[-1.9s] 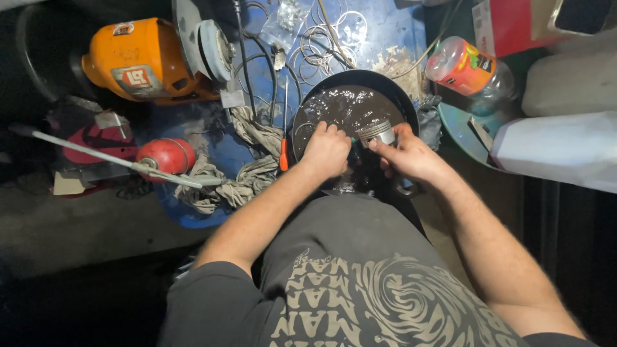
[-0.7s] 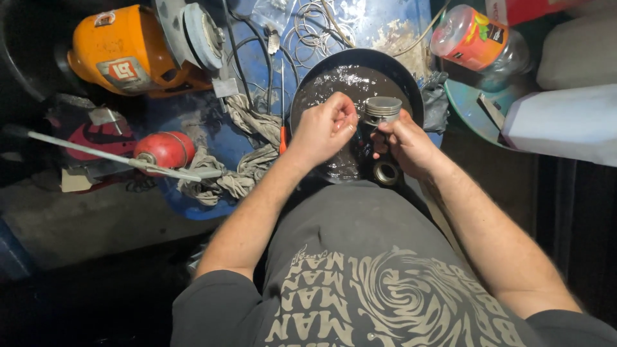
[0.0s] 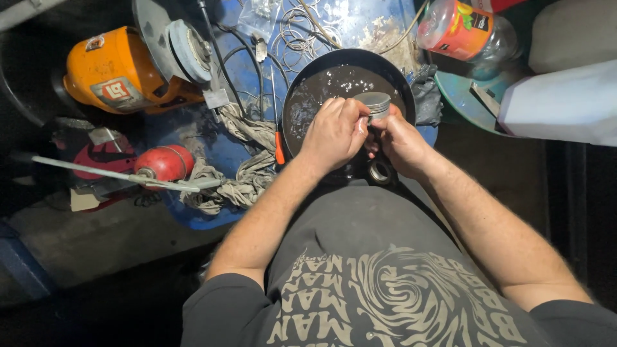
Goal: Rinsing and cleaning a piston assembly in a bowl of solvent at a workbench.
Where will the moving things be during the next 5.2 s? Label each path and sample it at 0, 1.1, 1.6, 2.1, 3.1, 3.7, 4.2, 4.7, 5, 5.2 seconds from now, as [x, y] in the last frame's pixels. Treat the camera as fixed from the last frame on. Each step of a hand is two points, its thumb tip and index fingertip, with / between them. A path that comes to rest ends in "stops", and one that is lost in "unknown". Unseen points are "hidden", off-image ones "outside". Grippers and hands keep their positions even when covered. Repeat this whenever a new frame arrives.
metal piston with connecting rod: [374, 110] [370, 112] [375, 119] [380, 121] [382, 121] [383, 125] [385, 123] [381, 128] [394, 124] [397, 123]
thin curved piston ring piece: [316, 107] [336, 92] [342, 100] [349, 96] [348, 99] [347, 101] [332, 97] [344, 98] [351, 97] [350, 96]
left hand: [366, 119]/[365, 113] [366, 127]/[355, 131] [365, 135]/[360, 136] [365, 138]/[359, 138] [370, 146]/[365, 150] [370, 151]/[362, 152] [362, 151]/[359, 151] [362, 154]/[358, 153] [376, 157]/[371, 157] [376, 157]/[371, 159]
right hand: [375, 121]/[374, 111] [372, 120]/[372, 116] [372, 126]/[370, 120] [378, 131]/[375, 113] [383, 135]/[381, 112] [381, 139]/[382, 115] [376, 138]/[383, 120] [390, 140]/[377, 112] [395, 144]/[393, 113] [392, 147]/[394, 115]

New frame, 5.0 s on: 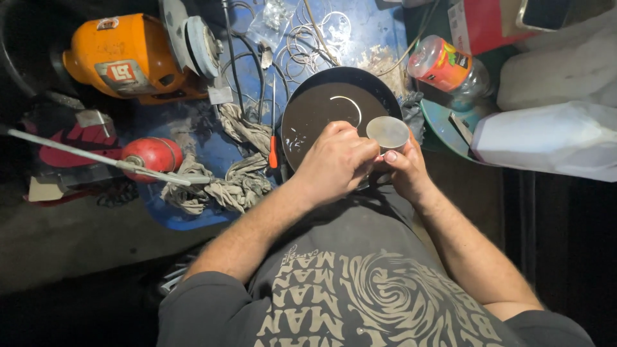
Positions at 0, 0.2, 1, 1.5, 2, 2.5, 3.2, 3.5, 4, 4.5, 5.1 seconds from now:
metal piston with connecting rod: [388, 136] [390, 135] [392, 137] [395, 142] [406, 143] [398, 143] [413, 141] [404, 136] [388, 135] stops
thin curved piston ring piece: [355, 104] [355, 103] [350, 102] [364, 108] [354, 110] [332, 99] [301, 120] [317, 101] [339, 104] [346, 114] [353, 115]
left hand: [374, 162]/[369, 161] [374, 161]/[369, 162] [375, 156]/[368, 160] [388, 167]/[382, 166] [380, 165]/[376, 164] [363, 154]/[356, 159] [329, 139]/[330, 142] [343, 139]/[338, 139] [369, 158]/[368, 155] [375, 156]/[370, 154] [376, 160]/[369, 160]
right hand: [388, 153]/[387, 127] [385, 156]/[387, 128] [393, 155]/[392, 125] [398, 162]/[388, 136] [391, 154]/[394, 150] [398, 157]/[393, 134] [421, 155]/[399, 129] [409, 143]/[397, 127] [399, 147]/[385, 118] [393, 150]/[380, 122] [389, 152]/[376, 129]

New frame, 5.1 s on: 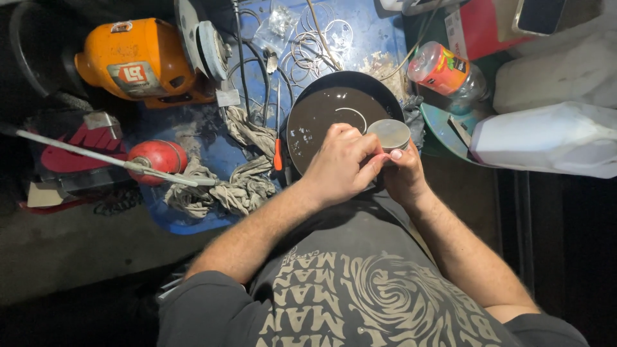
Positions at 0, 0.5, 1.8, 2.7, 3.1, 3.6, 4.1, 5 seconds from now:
metal piston with connecting rod: [389, 137] [391, 141] [400, 142] [390, 139] [373, 132] [391, 131] [387, 131] [383, 129]
thin curved piston ring piece: [361, 115] [358, 113] [357, 116] [344, 85] [332, 84] [311, 110] [339, 102] [338, 109]
left hand: [383, 158]/[376, 158] [374, 160]/[367, 160] [382, 161]/[373, 163] [382, 161]/[375, 130] [375, 151]/[361, 126] [336, 129]/[334, 131] [359, 146]/[354, 140] [379, 139]/[372, 139]
right hand: [394, 152]/[381, 131] [384, 151]/[383, 136] [394, 154]/[380, 132] [409, 153]/[372, 128] [387, 142]/[369, 122] [412, 131]/[387, 139] [394, 139]/[387, 135] [386, 138]/[379, 136]

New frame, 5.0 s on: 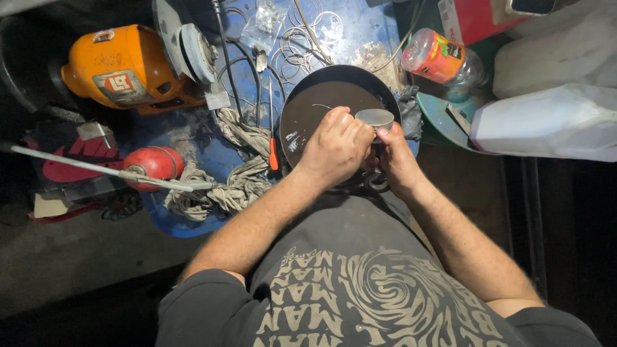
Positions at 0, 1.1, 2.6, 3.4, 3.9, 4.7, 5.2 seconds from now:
metal piston with connecting rod: [376, 124] [387, 136] [378, 141] [390, 145] [392, 146] [391, 144] [394, 138]
thin curved piston ring piece: [327, 107] [359, 103] [334, 111] [347, 118] [337, 119] [332, 112] [295, 103]
left hand: [370, 136]/[363, 136] [362, 156]/[364, 155] [356, 155]/[362, 147] [369, 165]/[372, 161] [370, 160]/[367, 161] [359, 155]/[355, 155] [317, 129]/[318, 134]
right hand: [379, 133]/[372, 131] [377, 146]/[380, 140] [381, 145]/[371, 130] [385, 156]/[381, 147] [377, 154]/[387, 139] [383, 163]/[378, 139] [403, 151]/[383, 131]

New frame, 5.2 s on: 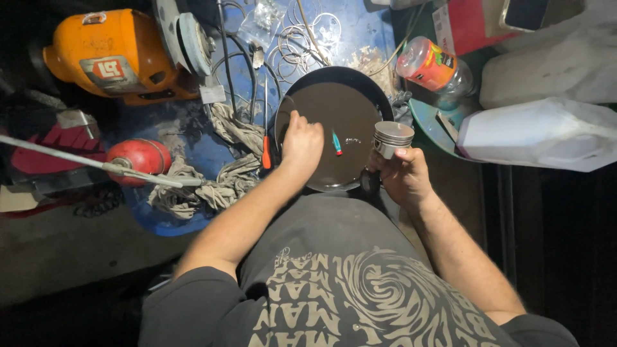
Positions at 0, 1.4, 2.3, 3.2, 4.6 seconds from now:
metal piston with connecting rod: [391, 141] [385, 139] [387, 145] [391, 144] [377, 142]
thin curved piston ring piece: [292, 102] [356, 114] [356, 115] [343, 120] [326, 106]
left hand: [313, 130]/[313, 134] [378, 155]/[372, 156] [374, 165]/[369, 166] [377, 164]/[371, 168] [359, 144]/[356, 137]
right hand: [399, 154]/[380, 134] [389, 147]/[379, 130] [388, 158]/[380, 134] [389, 148]/[387, 139] [389, 137]/[364, 118]

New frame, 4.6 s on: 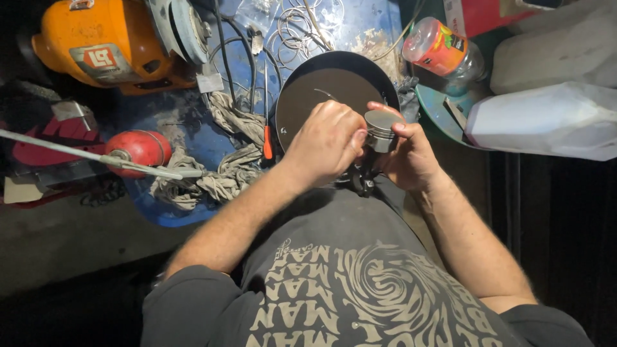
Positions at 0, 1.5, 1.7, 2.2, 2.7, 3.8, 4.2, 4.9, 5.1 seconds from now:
metal piston with connecting rod: [382, 132] [391, 143] [393, 150] [388, 159] [389, 168] [397, 161] [402, 152] [374, 123] [370, 125]
thin curved piston ring piece: [329, 94] [355, 104] [363, 103] [372, 102] [372, 110] [309, 101] [344, 92] [303, 85] [318, 91]
left hand: [363, 134]/[360, 127] [379, 163]/[374, 163] [377, 162]/[371, 168] [374, 177]/[362, 172] [372, 189]/[361, 180] [350, 159]/[340, 159] [389, 181]/[382, 148] [365, 135]/[350, 107] [358, 127]/[352, 123]
right hand: [395, 127]/[368, 106] [385, 165]/[374, 127] [379, 182]/[375, 130] [371, 192]/[369, 141] [377, 200]/[374, 153] [371, 188]/[382, 143] [393, 182]/[380, 125] [397, 111]/[365, 138] [390, 107]/[353, 130]

